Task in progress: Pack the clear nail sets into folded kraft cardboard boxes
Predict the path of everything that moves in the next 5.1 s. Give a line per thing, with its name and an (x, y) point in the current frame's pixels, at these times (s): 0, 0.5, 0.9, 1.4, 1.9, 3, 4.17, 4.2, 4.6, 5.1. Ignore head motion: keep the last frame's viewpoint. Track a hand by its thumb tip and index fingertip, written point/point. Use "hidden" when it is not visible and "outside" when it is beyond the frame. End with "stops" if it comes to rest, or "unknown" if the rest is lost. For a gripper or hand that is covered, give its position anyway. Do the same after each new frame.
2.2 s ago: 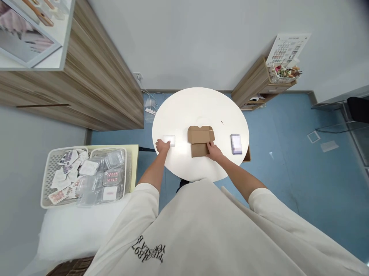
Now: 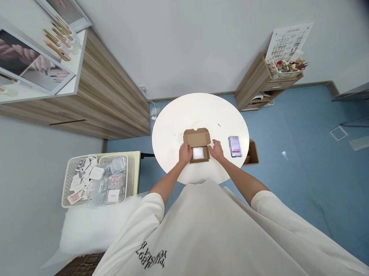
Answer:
kraft cardboard box: (198, 145) (197, 146) (198, 146) (198, 148) (197, 152) (197, 150) (197, 146) stops
left hand: (189, 149)/(190, 146) (185, 142)/(187, 141) (187, 140)/(189, 143) (180, 137)/(188, 141) (190, 154)/(190, 152) (190, 158)/(187, 148) (188, 146)/(189, 144) (188, 146)/(189, 144) (188, 148)/(189, 143) (189, 153)/(190, 144)
right hand: (210, 146)/(212, 141) (209, 139)/(208, 138) (212, 136)/(208, 138) (215, 135)/(208, 137) (207, 149)/(206, 149) (207, 156)/(206, 148) (206, 145)/(206, 143) (206, 145)/(206, 143) (206, 146)/(205, 142) (206, 149)/(207, 141)

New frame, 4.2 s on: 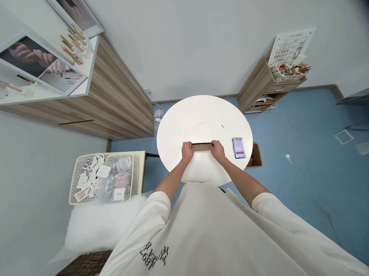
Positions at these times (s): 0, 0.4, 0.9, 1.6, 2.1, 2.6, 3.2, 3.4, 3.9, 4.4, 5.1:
kraft cardboard box: (201, 146) (202, 147) (202, 147) (202, 147) (202, 151) (202, 155) (203, 159) (206, 155) (231, 150) (259, 156) (249, 154)
left hand: (192, 146)/(193, 144) (192, 148)/(193, 144) (194, 153)/(194, 144) (191, 155)/(186, 144) (194, 158)/(193, 153) (192, 165)/(189, 158) (195, 171)/(194, 164) (199, 168)/(197, 160) (234, 167)/(230, 156) (273, 171)/(268, 158) (273, 170)/(266, 156)
right hand: (211, 146)/(210, 143) (211, 146)/(209, 142) (210, 150)/(211, 142) (211, 149)/(215, 141) (211, 155)/(213, 149) (210, 164)/(211, 159) (207, 168)/(208, 166) (212, 166)/(212, 162) (248, 164)/(250, 157) (287, 170)/(287, 164) (279, 170)/(276, 163)

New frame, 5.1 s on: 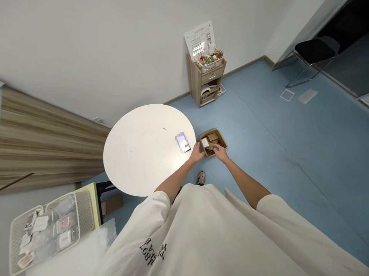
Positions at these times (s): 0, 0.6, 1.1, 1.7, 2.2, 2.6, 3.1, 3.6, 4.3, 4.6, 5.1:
clear hinged plastic case: hidden hidden hidden hidden hidden hidden hidden (26, 253) (75, 204) (117, 177) (149, 164)
left hand: (205, 152)/(200, 142) (181, 160)/(177, 150) (142, 179)/(139, 170) (119, 196)/(116, 190) (98, 223)/(94, 219) (61, 245)/(59, 238) (27, 257)/(18, 258) (30, 255)/(18, 258) (75, 211)/(65, 205) (117, 185)/(114, 178) (149, 170)/(149, 168)
right hand: (214, 149)/(212, 145) (190, 154)/(188, 150) (153, 171)/(152, 167) (128, 185)/(126, 182) (111, 204)/(108, 203) (77, 228)/(73, 228) (49, 243)/(46, 242) (47, 242)/(45, 241) (79, 201)/(85, 194) (121, 174)/(123, 172) (155, 165)/(153, 160)

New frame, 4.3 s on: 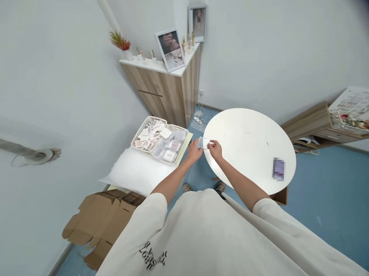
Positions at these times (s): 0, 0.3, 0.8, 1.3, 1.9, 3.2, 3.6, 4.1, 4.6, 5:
clear hinged plastic case: (204, 143) (227, 150) (242, 161) (243, 161) (242, 161) (244, 160) (243, 160) stops
left hand: (201, 148)/(199, 138) (226, 155)/(224, 148) (244, 165)/(243, 163) (242, 160)/(242, 156) (243, 164)/(242, 159) (244, 157)/(242, 155) (243, 157)/(242, 156) (244, 157)/(242, 156) (243, 160)/(240, 156) (239, 163)/(237, 157)
right hand: (209, 144)/(209, 142) (236, 151)/(235, 150) (250, 165)/(248, 159) (252, 169)/(249, 166) (248, 167)/(247, 163) (252, 160)/(249, 159) (252, 160)/(248, 160) (252, 161)/(248, 161) (253, 163)/(248, 161) (253, 162)/(251, 156)

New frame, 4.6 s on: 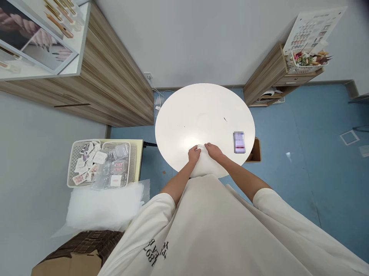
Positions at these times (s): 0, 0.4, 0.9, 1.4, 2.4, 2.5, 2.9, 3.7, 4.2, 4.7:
card of pink press-on nails: hidden hidden hidden hidden hidden hidden hidden hidden (78, 182) (104, 156)
left hand: (200, 150)/(198, 145) (197, 155)/(195, 148) (199, 156)/(198, 150) (198, 154)/(196, 149) (142, 168)/(142, 162) (131, 171)/(131, 165) (83, 181)/(83, 175) (86, 180)/(83, 178) (77, 181)/(80, 180) (100, 157)/(101, 156)
right hand: (210, 150)/(206, 149) (210, 148)/(208, 142) (208, 155)/(206, 151) (211, 151)/(208, 148) (158, 158)/(154, 158) (145, 162)/(142, 162) (105, 172)/(103, 172) (89, 175)/(88, 174) (94, 175)/(93, 174) (112, 159)/(117, 152)

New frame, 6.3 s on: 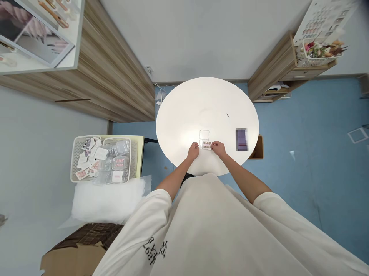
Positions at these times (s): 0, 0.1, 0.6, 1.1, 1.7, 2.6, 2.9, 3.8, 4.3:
clear hinged plastic case: (205, 139) (205, 139) (205, 139) (204, 139) (205, 141) (206, 142) (205, 142) (183, 134) (182, 136)
card of pink press-on nails: (207, 145) (206, 145) (205, 144) (204, 143) (204, 143) (206, 142) (206, 142) (183, 134) (182, 136)
left hand: (198, 149)/(199, 144) (198, 149)/(199, 144) (199, 150)/(200, 145) (200, 140)/(199, 134) (203, 139)/(202, 132) (202, 156)/(206, 147) (202, 157)/(206, 148) (182, 149)/(185, 138) (178, 164)/(180, 150)
right hand: (212, 146)/(211, 145) (211, 146)/(211, 145) (211, 146)/(209, 144) (211, 140)/(210, 136) (211, 134)/(211, 132) (210, 153)/(208, 145) (211, 154)/(208, 145) (187, 148)/(186, 137) (192, 161)/(192, 149)

